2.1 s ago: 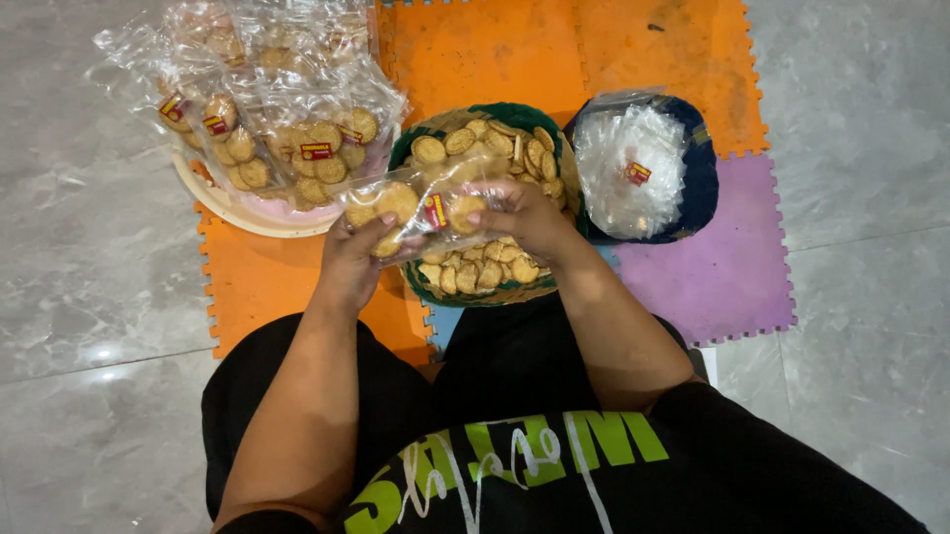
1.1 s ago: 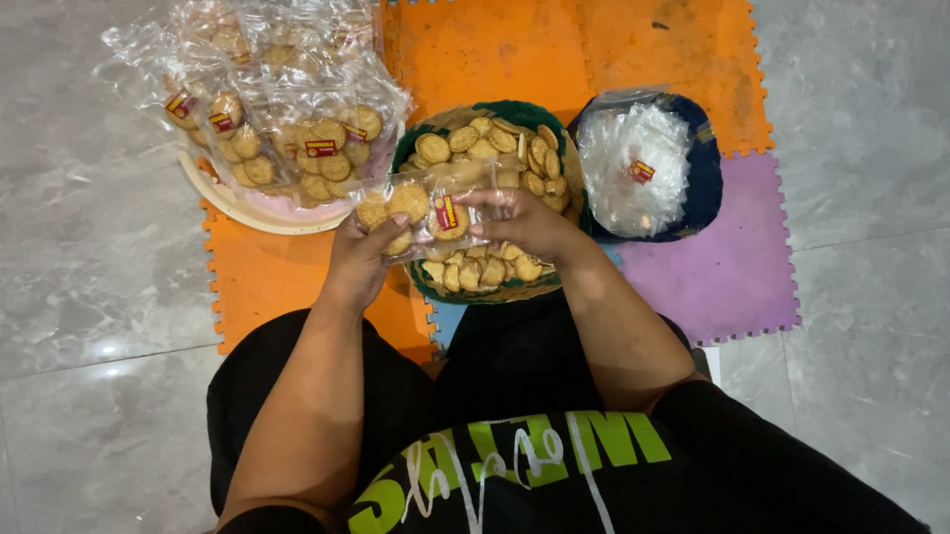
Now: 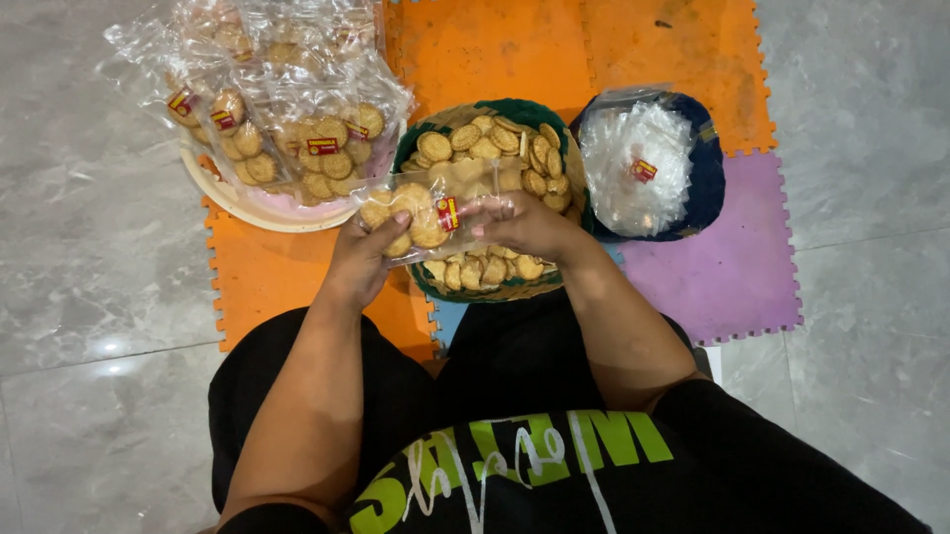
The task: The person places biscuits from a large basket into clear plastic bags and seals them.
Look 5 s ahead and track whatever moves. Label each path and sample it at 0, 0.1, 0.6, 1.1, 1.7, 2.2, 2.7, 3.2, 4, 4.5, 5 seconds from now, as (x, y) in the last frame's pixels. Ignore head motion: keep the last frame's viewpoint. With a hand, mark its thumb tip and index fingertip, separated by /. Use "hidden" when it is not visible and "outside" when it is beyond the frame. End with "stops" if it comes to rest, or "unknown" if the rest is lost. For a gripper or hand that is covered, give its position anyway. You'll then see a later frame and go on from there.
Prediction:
clear plastic biscuit bag with red label: (436, 212) (437, 214) (440, 217) (441, 218) (440, 220) (425, 194) (415, 182) (416, 182) (387, 172) (403, 184) (408, 192)
round golden biscuit: (430, 228) (427, 231) (424, 236) (423, 237) (422, 242) (415, 222) (403, 213) (403, 215) (376, 205) (386, 213) (395, 217)
round golden biscuit: hidden hidden hidden hidden hidden hidden hidden hidden (451, 216) (509, 188) (512, 163)
left hand: (405, 218)/(395, 205) (406, 220)/(397, 203) (408, 221)/(400, 202) (411, 226)/(401, 206) (415, 228)/(403, 208) (406, 211)/(389, 196) (389, 201)/(375, 192) (387, 205)/(372, 196) (356, 196)/(342, 181) (365, 205)/(353, 189) (379, 207)/(365, 194)
right hand: (473, 234)/(459, 211) (477, 240)/(463, 221) (482, 245)/(464, 226) (486, 251)/(465, 225) (491, 254)/(466, 230) (479, 208)/(477, 196) (459, 227)/(459, 219) (448, 264)/(432, 236) (465, 219)/(461, 201) (514, 192)/(519, 183) (524, 166)/(538, 145)

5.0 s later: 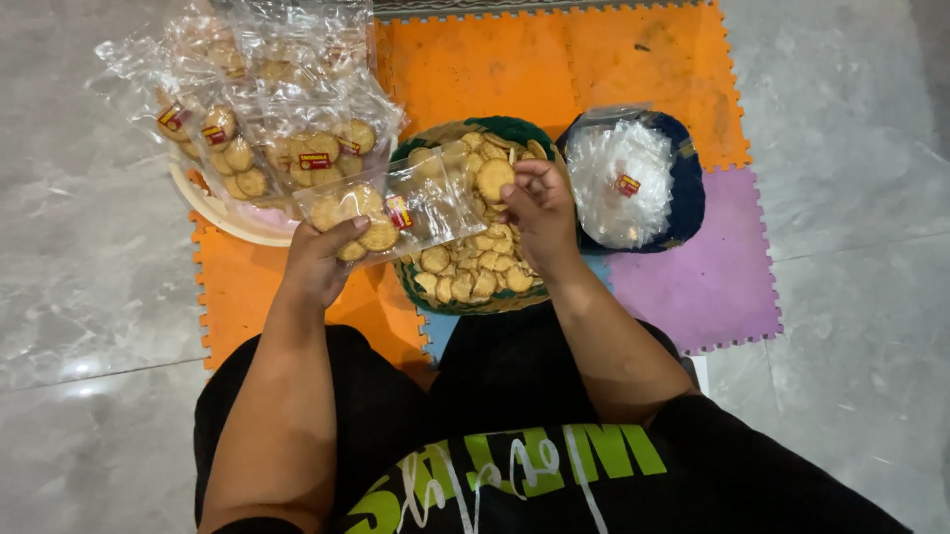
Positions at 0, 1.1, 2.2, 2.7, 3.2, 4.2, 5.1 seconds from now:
clear plastic biscuit bag with red label: (392, 209) (400, 227) (416, 228) (426, 237) (434, 266) (406, 234) (403, 233)
round golden biscuit: (378, 234) (382, 245) (402, 246) (419, 254) (438, 285) (407, 257) (404, 263)
round golden biscuit: (494, 181) (442, 230) (427, 218) (431, 219) (437, 249) (385, 226) (383, 231)
left hand: (362, 225)/(348, 212) (371, 237)/(360, 218) (392, 239)/(383, 221) (352, 207)/(404, 220) (408, 267)/(421, 262) (405, 251)/(404, 230) (407, 251)/(403, 236)
right hand: (506, 184)/(519, 164) (479, 237)/(461, 223) (449, 241)/(446, 201) (464, 231)/(458, 202) (472, 244)/(453, 219) (493, 244)/(507, 256) (495, 221)/(490, 205)

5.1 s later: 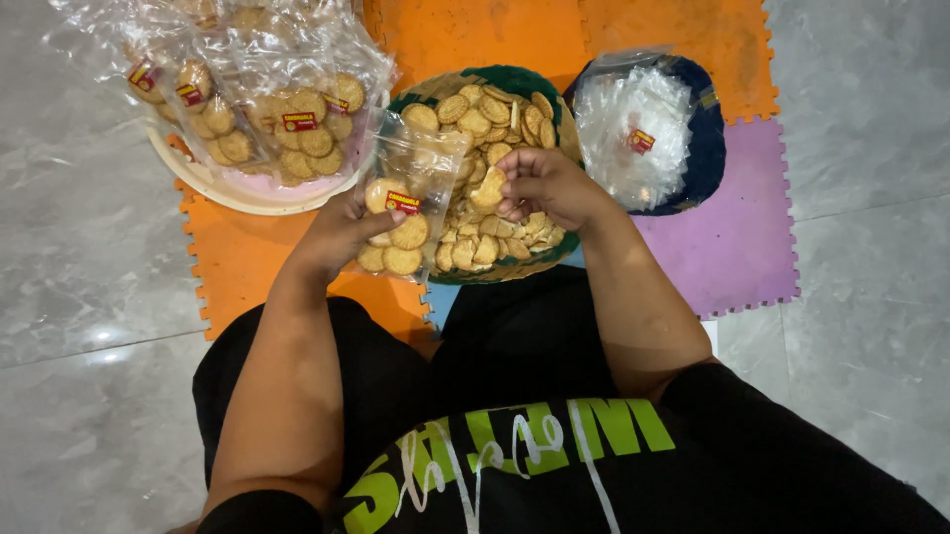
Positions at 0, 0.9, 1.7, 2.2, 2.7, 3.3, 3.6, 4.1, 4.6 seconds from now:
clear plastic biscuit bag with red label: (407, 200) (433, 223) (428, 224) (428, 224) (424, 230) (424, 239) stops
round golden biscuit: (408, 231) (427, 251) (418, 253) (416, 251) (418, 260) stops
round golden biscuit: (386, 197) (418, 220) (412, 223) (411, 220) (414, 223) (421, 228) stops
golden biscuit piece: (488, 188) (506, 148) (483, 169) (474, 174) (465, 197) (458, 217) (456, 214) (464, 219) (455, 233)
left hand: (411, 219)/(407, 203) (429, 250)/(429, 222) (416, 255)/(417, 227) (418, 248)/(419, 224) (418, 252)/(422, 227) (426, 257)/(430, 233) (424, 255)/(428, 232) (424, 255)/(431, 228) (425, 256)/(435, 226)
right hand: (504, 187)/(498, 171) (502, 161)/(518, 129) (483, 182)/(493, 146) (478, 179)/(480, 155) (476, 198)/(474, 179) (476, 226)/(469, 204) (477, 227)/(467, 203) (478, 224)/(471, 205) (468, 232)/(454, 211)

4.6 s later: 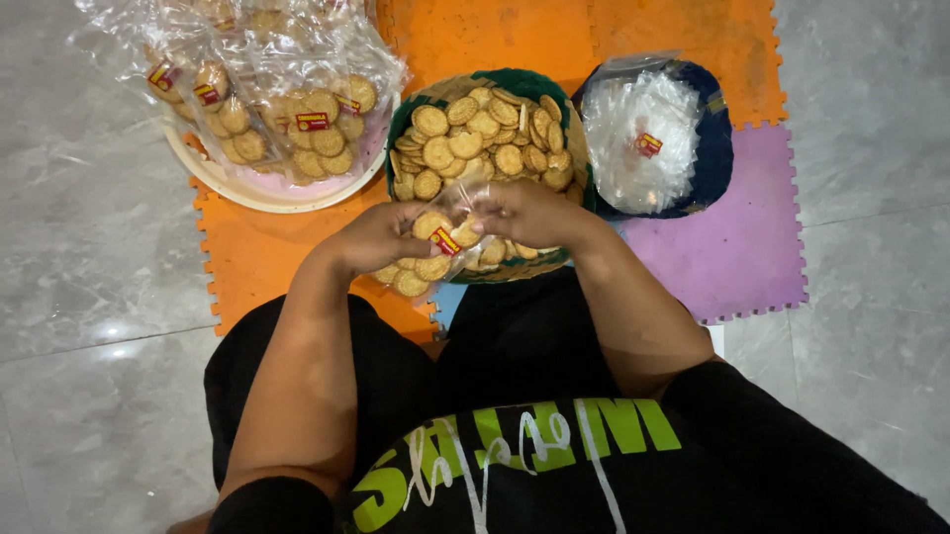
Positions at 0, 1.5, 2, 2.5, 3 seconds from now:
clear plastic biscuit bag with red label: (435, 240) (447, 238) (444, 216) (464, 231) (465, 242)
round golden biscuit: (432, 266) (450, 260) (456, 246) (477, 253) (479, 265)
left hand: (436, 256)/(445, 226) (453, 218)/(456, 209) (441, 192)/(445, 198) (452, 209)/(454, 207) (443, 196)/(445, 195)
right hand: (479, 232)/(464, 211) (470, 200)/(453, 194) (463, 186)/(491, 143) (461, 188)/(464, 178) (452, 201)/(455, 190)

